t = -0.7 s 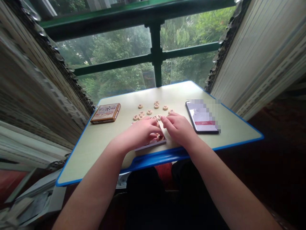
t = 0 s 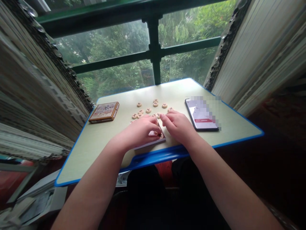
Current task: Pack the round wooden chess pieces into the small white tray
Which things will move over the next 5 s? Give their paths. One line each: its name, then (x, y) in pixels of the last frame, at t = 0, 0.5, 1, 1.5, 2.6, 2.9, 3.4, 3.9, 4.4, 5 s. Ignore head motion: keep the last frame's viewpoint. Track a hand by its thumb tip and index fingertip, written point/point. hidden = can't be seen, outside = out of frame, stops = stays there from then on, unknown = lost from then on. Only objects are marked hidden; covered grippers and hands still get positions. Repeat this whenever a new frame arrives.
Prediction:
left hand: (162, 137)/(161, 137) (159, 137)/(162, 136) (155, 132)/(153, 134) (154, 128)/(153, 133) (134, 114)/(137, 114) (132, 112)/(136, 114) (133, 113)/(137, 115) (134, 113)/(137, 115) (134, 106)/(138, 105) (145, 93)/(160, 102)
right hand: (161, 115)/(162, 127) (160, 115)/(162, 127) (160, 115)/(162, 127) (160, 115)/(162, 127) (151, 140)/(145, 141) (150, 145)/(143, 145) (150, 144)/(141, 143) (151, 144)/(144, 146) (159, 125)/(151, 128) (166, 110)/(163, 109)

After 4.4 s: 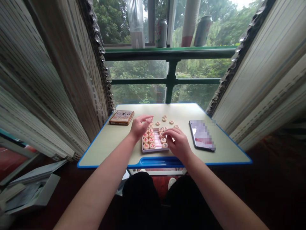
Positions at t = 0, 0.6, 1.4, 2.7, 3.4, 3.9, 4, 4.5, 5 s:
round wooden chess piece: (176, 127) hidden hidden (175, 128) (174, 127) (165, 139) stops
round wooden chess piece: (166, 129) (166, 129) (169, 124) (168, 130) stops
left hand: (151, 118)/(153, 118) (164, 112)/(171, 119) (166, 117)/(165, 120) (147, 121)/(151, 119) (148, 121)/(154, 119) (151, 123)/(159, 122) (151, 122)/(159, 122) (159, 131)/(163, 132) (160, 135)/(161, 136)
right hand: (167, 136)/(161, 137) (173, 126)/(170, 125) (169, 125)/(167, 122) (178, 125)/(175, 124) (174, 129)/(172, 127) (167, 139)/(164, 138) (166, 139)/(164, 139) stops

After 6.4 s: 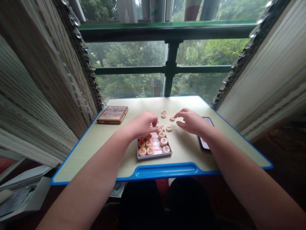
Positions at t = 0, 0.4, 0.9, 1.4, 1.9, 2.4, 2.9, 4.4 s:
round wooden chess piece: (169, 128) (171, 127) (168, 144) (167, 147) stops
round wooden chess piece: (157, 121) (157, 121) (157, 121) (157, 121) (157, 121) (157, 121) (157, 121) (168, 124)
left hand: (159, 131)/(155, 130) (162, 111)/(158, 118) (160, 108)/(159, 119) (163, 115)/(158, 122) (164, 111)/(161, 122) (165, 113)/(163, 122) (146, 118)/(152, 117) (153, 121)/(151, 118)
right hand: (178, 120)/(174, 119) (171, 130)/(168, 129) (172, 147)/(168, 144) (170, 151)/(168, 147) (170, 153)/(168, 150) (169, 153)/(165, 152) (169, 121)/(163, 119) (169, 125)/(165, 123)

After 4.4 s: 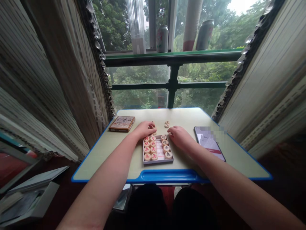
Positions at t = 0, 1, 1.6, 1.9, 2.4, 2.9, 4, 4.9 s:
round wooden chess piece: (170, 133) (172, 132) (172, 132) (171, 132) (164, 132) stops
left hand: (156, 130)/(155, 127) (158, 128)/(155, 125) (153, 135)/(157, 124) (149, 133)/(155, 127) (159, 130)/(160, 127) (163, 134)/(164, 128) (164, 133)/(162, 129) (163, 137)/(162, 132)
right hand: (171, 134)/(167, 132) (170, 133)/(169, 132) (172, 134)/(169, 133) (170, 133)/(167, 133) (164, 133)/(163, 130) (165, 132)/(166, 130) (165, 133)/(164, 132) (164, 135)/(163, 133)

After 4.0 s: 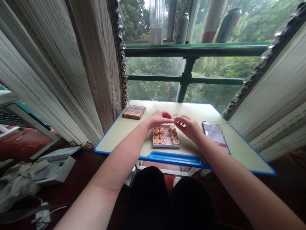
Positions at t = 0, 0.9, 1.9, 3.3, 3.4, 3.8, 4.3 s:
round wooden chess piece: (174, 120) (172, 122) (172, 121) (171, 122) (171, 121) (168, 127) (167, 131)
left hand: (175, 123)/(172, 120) (173, 126)/(172, 123) (174, 123)/(173, 121) (172, 123)/(171, 121) (172, 123)/(171, 121) (169, 128)/(168, 126) (169, 130)/(168, 127)

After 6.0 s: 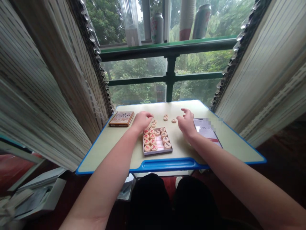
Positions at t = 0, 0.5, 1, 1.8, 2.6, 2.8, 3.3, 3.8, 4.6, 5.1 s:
round wooden chess piece: (166, 116) (166, 116) (166, 116) (164, 118) (156, 127) (156, 128) stops
left hand: (152, 117)/(153, 117) (146, 109)/(149, 112) (145, 110)/(150, 114) (144, 121)/(146, 125) (147, 116)/(147, 125) (148, 116)/(148, 126) (149, 117)/(147, 127) (150, 117)/(147, 127) (153, 119)/(150, 128) (148, 122)/(146, 125)
right hand: (178, 116)/(180, 109) (173, 123)/(171, 113) (170, 123)/(163, 116) (163, 121)/(162, 120) (159, 127)/(155, 127) (156, 128)/(155, 128) (158, 131)/(151, 130) (157, 132)/(153, 132) (160, 125)/(156, 126) (163, 133)/(158, 119)

